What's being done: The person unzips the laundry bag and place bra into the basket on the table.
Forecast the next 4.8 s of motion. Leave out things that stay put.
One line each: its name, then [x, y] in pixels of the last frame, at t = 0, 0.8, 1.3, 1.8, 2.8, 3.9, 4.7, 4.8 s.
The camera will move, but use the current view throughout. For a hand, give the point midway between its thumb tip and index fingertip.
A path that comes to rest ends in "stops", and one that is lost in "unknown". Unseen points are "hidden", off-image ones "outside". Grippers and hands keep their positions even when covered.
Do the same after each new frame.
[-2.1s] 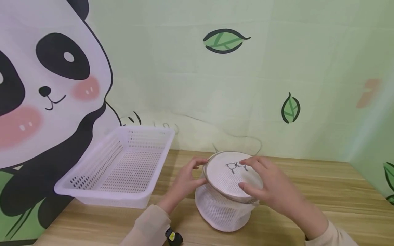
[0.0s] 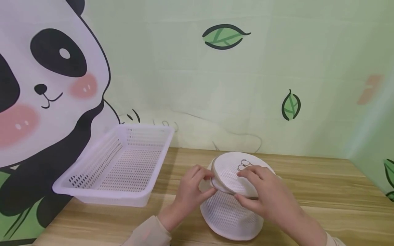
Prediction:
right hand: [231, 181] [236, 185] [238, 184] [246, 178] [288, 162] [310, 185] [309, 201] [309, 202]

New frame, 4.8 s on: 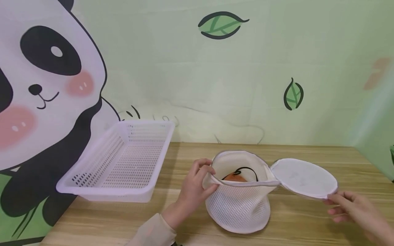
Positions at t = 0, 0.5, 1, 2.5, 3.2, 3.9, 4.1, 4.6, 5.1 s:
right hand: [313, 193] [309, 194] [306, 189] [304, 169] [277, 170] [264, 175] [260, 177] [256, 173] [259, 178]

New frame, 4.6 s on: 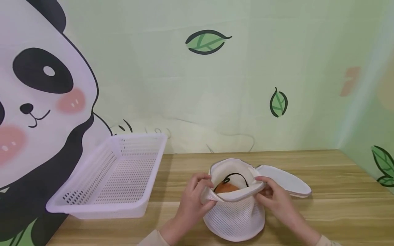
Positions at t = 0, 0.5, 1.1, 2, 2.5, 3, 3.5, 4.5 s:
orange bra with black straps: [228, 188] [228, 188] [228, 188] [228, 188] [228, 188] [228, 188] [238, 191] [234, 193]
left hand: [211, 187] [211, 187] [214, 188] [233, 170] [239, 178] [235, 181] [228, 181] [222, 187]
right hand: [248, 181] [251, 185] [252, 187] [251, 185] [251, 186] [251, 189] stops

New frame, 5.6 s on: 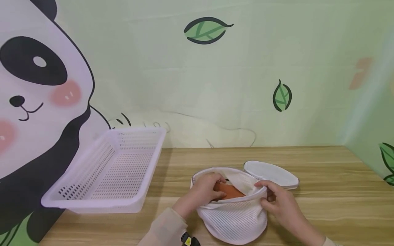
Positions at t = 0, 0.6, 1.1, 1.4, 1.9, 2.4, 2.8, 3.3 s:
orange bra with black straps: [229, 191] [230, 192] [232, 193] [232, 191] [230, 182] [223, 175] [220, 169] [208, 154]
left hand: [221, 184] [220, 183] [221, 183] [219, 181] [211, 170] [206, 161] [200, 157] [189, 142]

